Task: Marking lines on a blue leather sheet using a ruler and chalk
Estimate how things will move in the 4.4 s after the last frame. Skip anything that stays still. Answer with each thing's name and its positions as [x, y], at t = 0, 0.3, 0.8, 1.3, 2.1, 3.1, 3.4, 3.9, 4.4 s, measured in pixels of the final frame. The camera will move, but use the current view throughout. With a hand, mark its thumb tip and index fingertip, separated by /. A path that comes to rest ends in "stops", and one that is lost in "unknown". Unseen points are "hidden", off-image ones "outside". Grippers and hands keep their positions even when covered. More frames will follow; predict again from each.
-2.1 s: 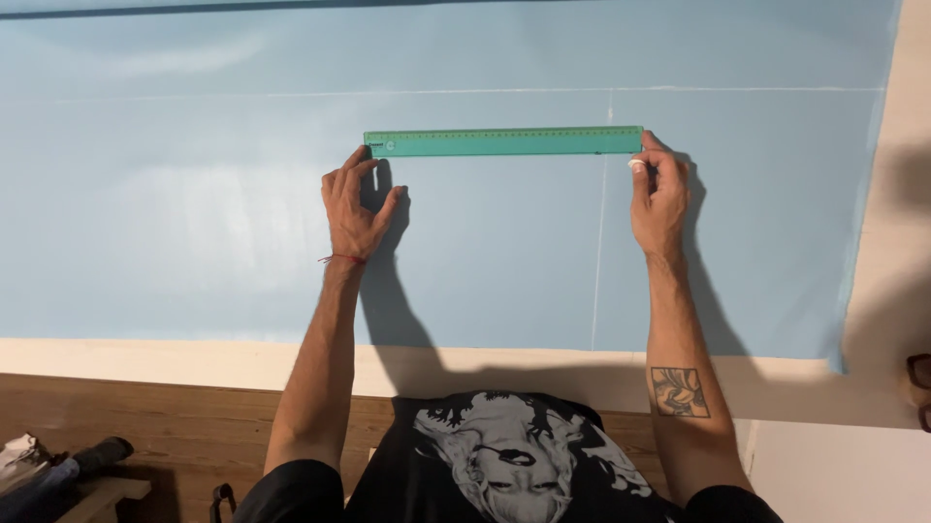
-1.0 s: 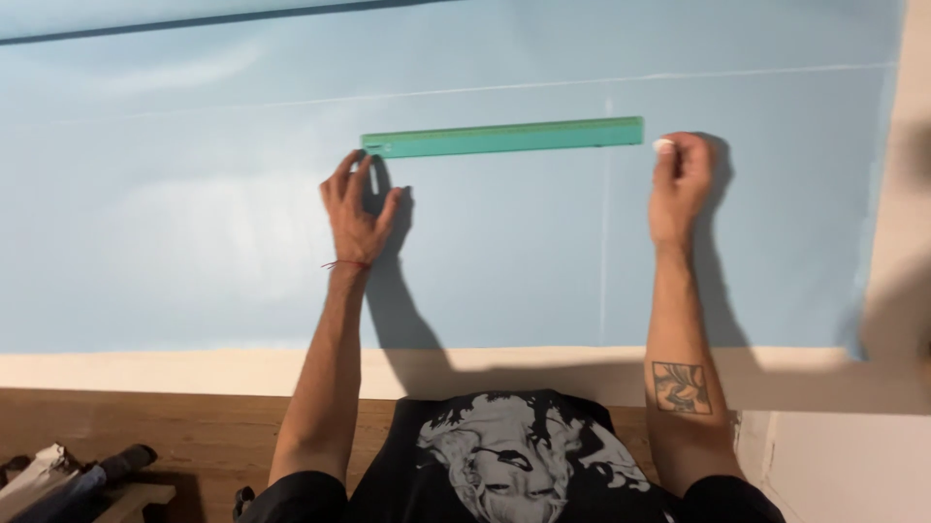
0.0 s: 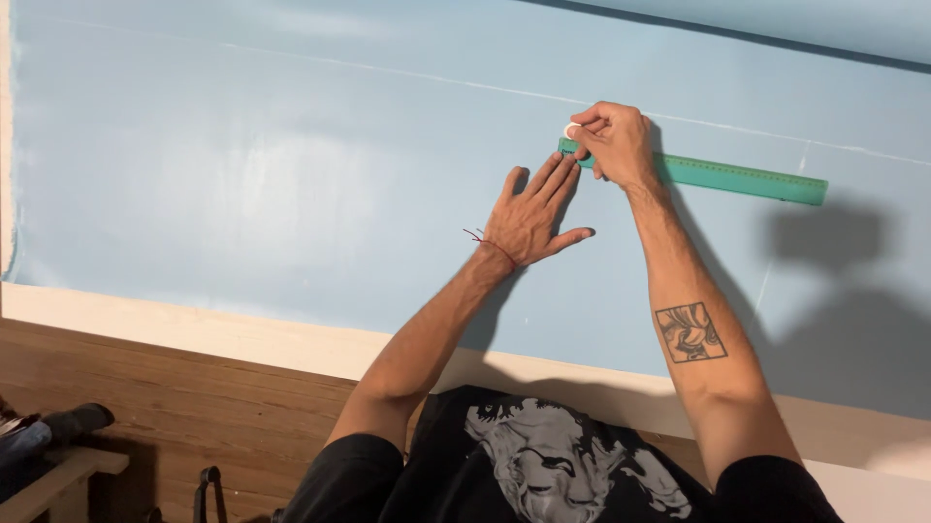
green plastic ruler: [692, 171] [690, 172] [688, 169] [688, 169] [686, 174] [491, 246] [520, 224] [524, 227] [528, 227]
white tailor's chalk: [572, 129] [572, 129] [571, 126] [570, 127] [817, 208] [572, 395] [526, 376] [557, 367] [562, 363]
left hand: [594, 234]/[578, 166] [595, 235]/[578, 165] [593, 233]/[574, 164] [592, 233]/[573, 163] [579, 221]/[558, 167] [459, 155]/[451, 110] [520, 146]/[524, 105] [518, 286]/[539, 194] [518, 294]/[536, 197]
right hand: [572, 133]/[570, 123] [573, 130]/[569, 121] [571, 125]/[567, 125] [569, 128]/[567, 128] [818, 211]/[819, 204] [573, 389]/[559, 387] [531, 375]/[521, 368] [564, 364]/[555, 362] [567, 359]/[559, 354]

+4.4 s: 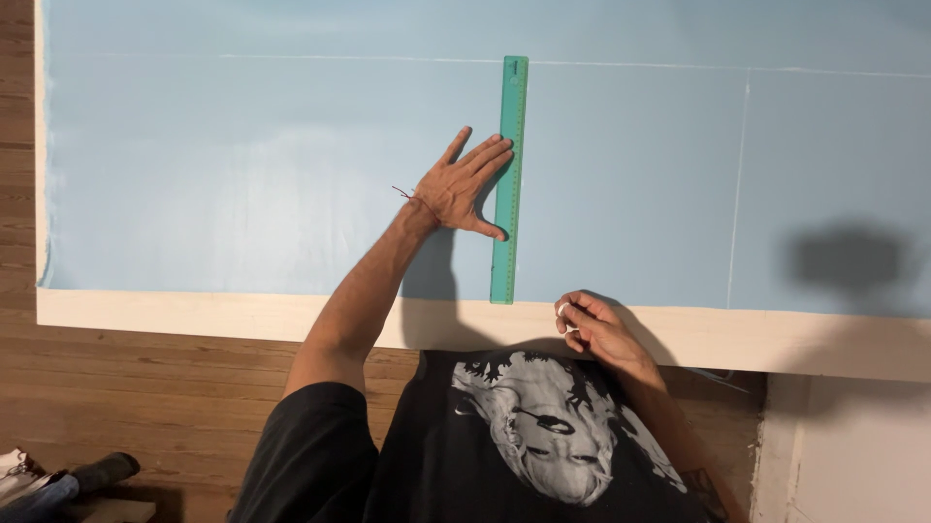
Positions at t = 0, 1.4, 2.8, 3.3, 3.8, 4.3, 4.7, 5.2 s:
white tailor's chalk: [563, 311] [563, 312] [568, 99] [557, 74] [568, 76] [565, 79] [544, 68] [536, 61]
right hand: [566, 306]/[559, 304] [565, 308]/[558, 306] [570, 97]/[577, 90] [556, 72]/[561, 69] [568, 76]/[572, 68] [563, 77]/[567, 74] [543, 66]/[544, 63] [536, 62]/[534, 63]

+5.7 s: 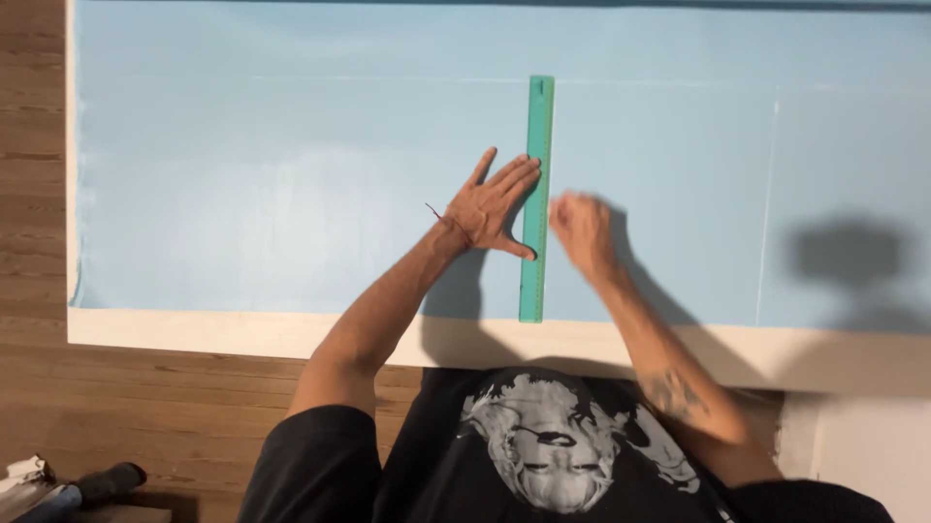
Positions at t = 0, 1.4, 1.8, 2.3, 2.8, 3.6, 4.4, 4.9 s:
green plastic ruler: [535, 199] [434, 222] [443, 207] [461, 134] [462, 123] [463, 119] [462, 121] [455, 119]
white tailor's chalk: [553, 208] [523, 328] [551, 286] [576, 146] [575, 145] [576, 143] [588, 134] [411, 108]
left hand: [535, 263]/[539, 171] [320, 168]/[343, 127] [324, 164]/[324, 139] [359, 166]/[335, 151] [373, 164]/[347, 140] [378, 167]/[350, 137] [370, 164]/[345, 133] [396, 189]/[367, 133]
right hand: [551, 207]/[559, 217] [525, 333]/[524, 330] [556, 287]/[554, 276] [574, 150]/[579, 143] [574, 145]/[577, 142] [575, 144]/[576, 143] [588, 134]/[591, 134] [410, 112]/[411, 96]

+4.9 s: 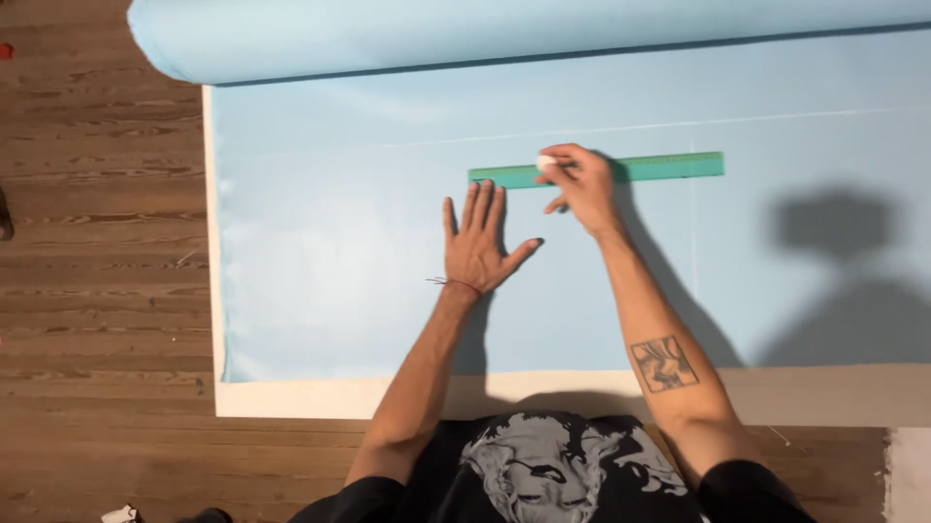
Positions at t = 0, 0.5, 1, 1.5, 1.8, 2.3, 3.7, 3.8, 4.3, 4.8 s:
green plastic ruler: [599, 171] [590, 173] [591, 175] [590, 174] [589, 175] [588, 174] [449, 249] [448, 253] [459, 252] [463, 253]
white tailor's chalk: [545, 161] [483, 163] [483, 164] [484, 161] [482, 163] [487, 157] [523, 381] [496, 388] [536, 375] [533, 378]
left hand: [538, 243]/[503, 189] [536, 250]/[506, 191] [535, 248]/[509, 191] [537, 250]/[508, 191] [536, 249]/[508, 190] [534, 249]/[507, 192] [410, 170]/[399, 137] [422, 171]/[422, 142] [459, 307]/[458, 216] [468, 309]/[463, 219]
right hand: [545, 166]/[544, 149] [482, 162]/[480, 155] [483, 165]/[480, 160] [483, 161]/[482, 156] [479, 166]/[479, 160] [487, 154]/[483, 149] [527, 381]/[519, 386] [502, 386]/[494, 392] [538, 372]/[531, 371] [534, 374]/[528, 374]

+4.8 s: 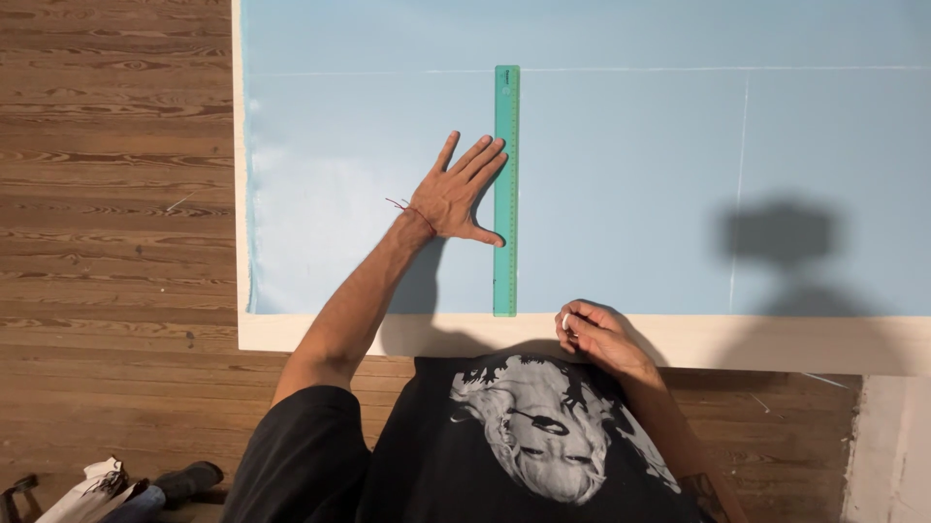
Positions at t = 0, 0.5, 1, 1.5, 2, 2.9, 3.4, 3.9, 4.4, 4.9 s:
green plastic ruler: [506, 190] [506, 189] [506, 189] [506, 190] [506, 192] [507, 191] [507, 190] [469, 197] [408, 240] [419, 258]
white tailor's chalk: [566, 321] [567, 319] [566, 320] [566, 320] [560, 207] [528, 71] [526, 255] [529, 335] [495, 361] [498, 364]
left hand: [508, 248]/[508, 155] [508, 248]/[507, 153] [507, 249]/[507, 154] [507, 247]/[507, 153] [507, 249]/[508, 154] [508, 250]/[506, 155] [507, 249]/[509, 155] [473, 253]/[464, 162] [378, 178]/[351, 142] [363, 178]/[357, 152]
right hand: [568, 317]/[561, 318] [568, 314]/[560, 315] [568, 315]/[559, 315] [567, 315]/[560, 314] [565, 204]/[566, 188] [529, 69]/[530, 70] [521, 260]/[529, 268] [530, 339]/[530, 331] [498, 354]/[489, 354] [499, 360]/[490, 364]

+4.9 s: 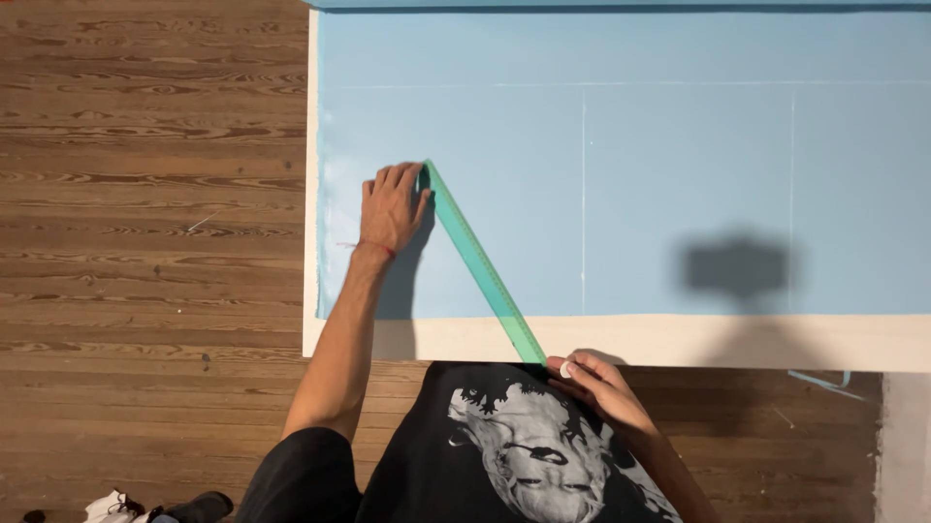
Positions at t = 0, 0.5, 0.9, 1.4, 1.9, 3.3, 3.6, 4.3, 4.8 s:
green plastic ruler: [483, 266] [507, 271] [504, 160] [502, 128] [494, 128] [492, 124] [492, 124] [473, 124] [482, 123]
white tailor's chalk: [566, 369] [634, 331] [624, 154] [611, 126] [607, 131] [607, 131] [605, 129] [571, 112] [387, 112]
left hand: [427, 190]/[421, 166] [421, 250]/[395, 224] [418, 196]/[389, 169] [415, 178]/[391, 147] [416, 173]/[383, 140] [423, 173]/[396, 138] [424, 174]/[398, 138] [426, 193]/[397, 135] [419, 198]/[401, 141]
right hand: [567, 365]/[557, 369] [644, 336]/[631, 321] [629, 152]/[631, 142] [612, 124]/[616, 124] [606, 129]/[609, 129] [603, 129]/[606, 129] [603, 128]/[606, 128] [577, 109]/[581, 106] [381, 115]/[385, 109]

